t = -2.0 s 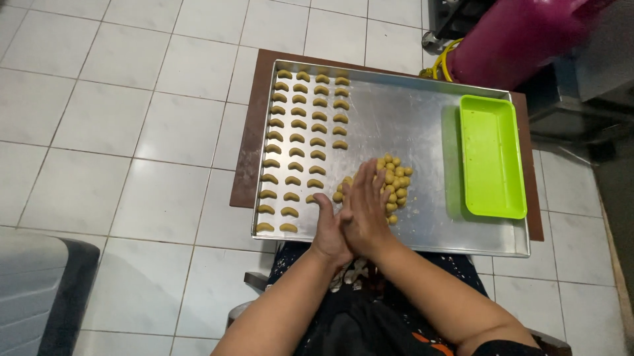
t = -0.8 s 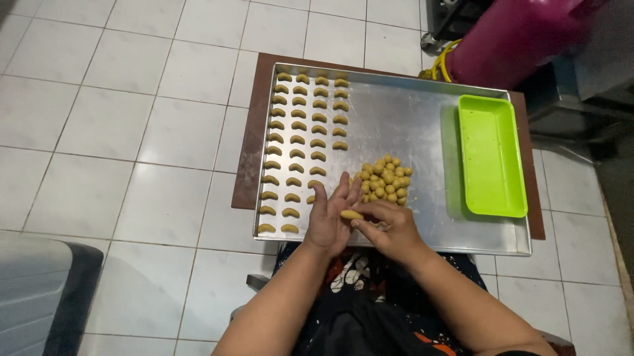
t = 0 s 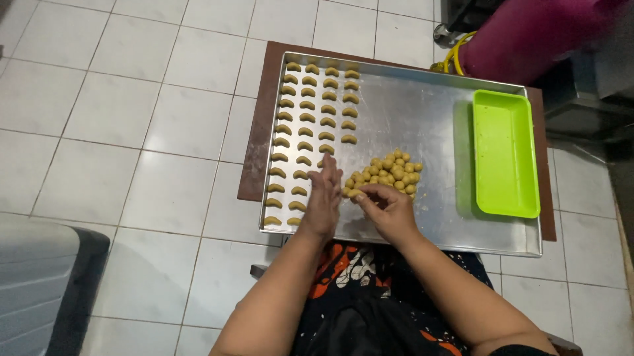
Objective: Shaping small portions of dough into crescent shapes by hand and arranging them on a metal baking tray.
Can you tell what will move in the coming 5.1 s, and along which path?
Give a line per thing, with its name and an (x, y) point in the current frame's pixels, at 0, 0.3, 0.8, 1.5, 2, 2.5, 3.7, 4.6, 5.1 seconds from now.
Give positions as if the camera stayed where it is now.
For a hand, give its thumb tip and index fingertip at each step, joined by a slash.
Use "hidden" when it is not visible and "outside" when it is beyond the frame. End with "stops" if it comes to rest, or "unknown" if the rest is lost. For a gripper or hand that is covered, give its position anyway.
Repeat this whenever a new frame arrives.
small yellow dough piece: (356, 194) (330, 207) (322, 211) stops
left hand: (303, 171)/(326, 154) (265, 155)/(278, 147) (270, 155)/(278, 149) (275, 156)/(284, 150) (288, 155)/(297, 147) (333, 172)/(356, 168) (350, 170)/(396, 169) (326, 259)/(345, 183) (315, 203)/(364, 179)
right hand: (357, 195)/(359, 187) (332, 209)/(334, 202) (324, 218)/(328, 206) (325, 212)/(328, 204) (355, 196)/(356, 187) (382, 188)/(385, 180) (340, 196)/(380, 153) (345, 232)/(370, 170) (333, 244)/(358, 182)

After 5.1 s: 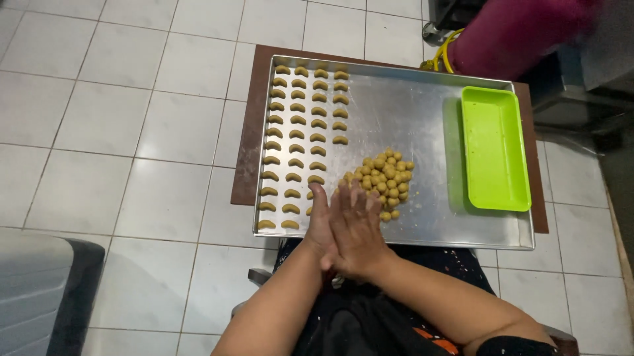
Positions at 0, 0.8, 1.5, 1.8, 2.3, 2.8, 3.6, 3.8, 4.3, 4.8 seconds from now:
left hand: (306, 207)/(355, 181) (389, 181)/(445, 190) (422, 186)/(485, 191) (407, 204)/(475, 196) (402, 204)/(480, 215) (400, 206)/(442, 191) (403, 188)/(470, 201) (378, 209)/(438, 199) (396, 210)/(442, 186) (391, 209)/(442, 185)
right hand: (326, 248)/(349, 185) (380, 278)/(413, 197) (432, 253)/(458, 179) (446, 240)/(471, 180) (431, 249)/(455, 181) (384, 268)/(414, 198) (414, 259)/(429, 184) (406, 293)/(414, 209) (412, 235)/(445, 182) (426, 249)/(443, 183)

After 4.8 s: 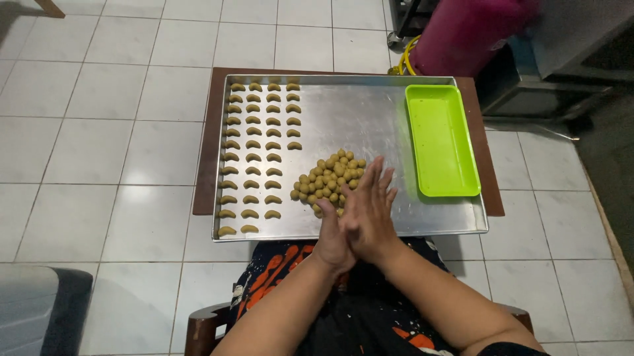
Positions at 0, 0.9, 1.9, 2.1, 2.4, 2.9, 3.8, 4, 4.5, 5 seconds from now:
small yellow dough piece: hidden hidden (296, 215) (280, 207) (278, 208) (255, 221) stops
left hand: (307, 192)/(362, 168) (309, 187)/(371, 175) (286, 182)/(311, 171) (278, 188)/(296, 177) (227, 173)/(249, 160) (216, 167)/(238, 160) (229, 168)/(249, 163) (240, 165)/(259, 161) (256, 169)/(275, 165) (262, 177)/(308, 174)
right hand: (348, 228)/(370, 167) (331, 239)/(349, 178) (311, 221)/(310, 209) (299, 214)/(297, 204) (298, 214)/(299, 205) (277, 231)/(279, 221) (286, 220)/(285, 213) (294, 210)/(292, 204) (309, 192)/(308, 189) (277, 224)/(280, 211)

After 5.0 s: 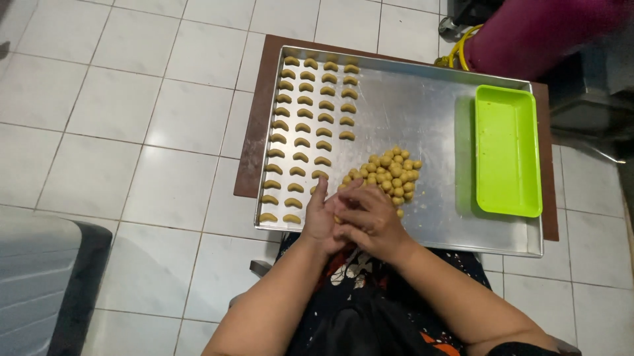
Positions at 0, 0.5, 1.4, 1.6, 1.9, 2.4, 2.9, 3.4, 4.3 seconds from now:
left hand: (320, 174)/(367, 175) (309, 190)/(375, 183) (312, 180)/(386, 180) (308, 185)/(367, 182) (316, 260)/(339, 178) (319, 182)/(361, 179) (302, 179)/(377, 180) (299, 181)/(374, 178) (312, 185)/(367, 177)
right hand: (333, 228)/(336, 214) (340, 210)/(361, 164) (334, 212)/(372, 156) (325, 267)/(343, 193) (331, 241)/(359, 173) (316, 266)/(335, 193) (329, 253)/(350, 186) (350, 223)/(363, 165) (349, 211)/(375, 161)

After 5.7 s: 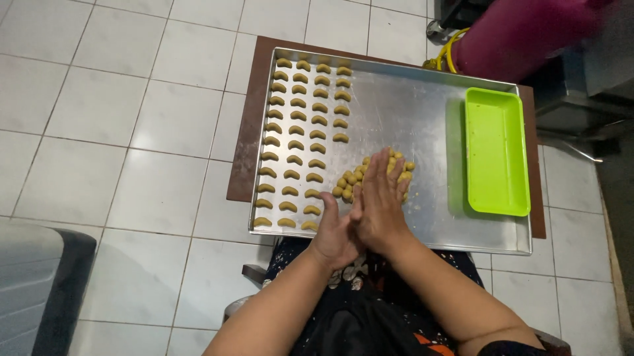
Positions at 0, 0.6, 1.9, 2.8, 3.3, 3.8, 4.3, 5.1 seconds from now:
small yellow dough piece: hidden hidden hidden (345, 219) (353, 176) (338, 148) stops
left hand: (315, 190)/(372, 182) (316, 191)/(357, 183) (307, 186)/(364, 176) (313, 181)/(347, 171) (316, 180)/(327, 175) (320, 177)/(333, 177) (320, 177)/(335, 177) (323, 178)/(342, 176)
right hand: (349, 205)/(375, 157) (316, 278)/(330, 200) (322, 251)/(340, 185) (348, 224)/(345, 210) (359, 183)/(356, 173) (343, 156)/(345, 150) (351, 151)/(352, 144) (380, 171)/(379, 154)

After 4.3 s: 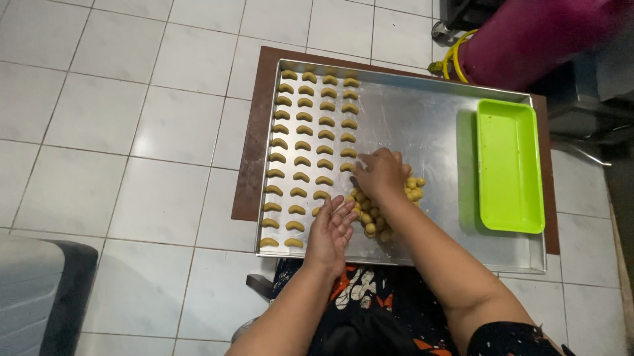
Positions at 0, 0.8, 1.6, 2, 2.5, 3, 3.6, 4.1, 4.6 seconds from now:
left hand: (328, 200)/(343, 196) (330, 200)/(350, 195) (325, 212)/(362, 232) (321, 207)/(379, 225) (323, 219)/(364, 190) (316, 218)/(364, 188) (309, 208)/(382, 195) (313, 209)/(385, 190) (321, 266)/(365, 196)
right hand: (358, 167)/(359, 159) (389, 190)/(388, 173) (346, 235)/(369, 171) (348, 239)/(375, 176) (340, 252)/(362, 195) (320, 309)/(335, 225) (351, 251)/(376, 185) (349, 246)/(378, 181) (355, 244)/(379, 182)

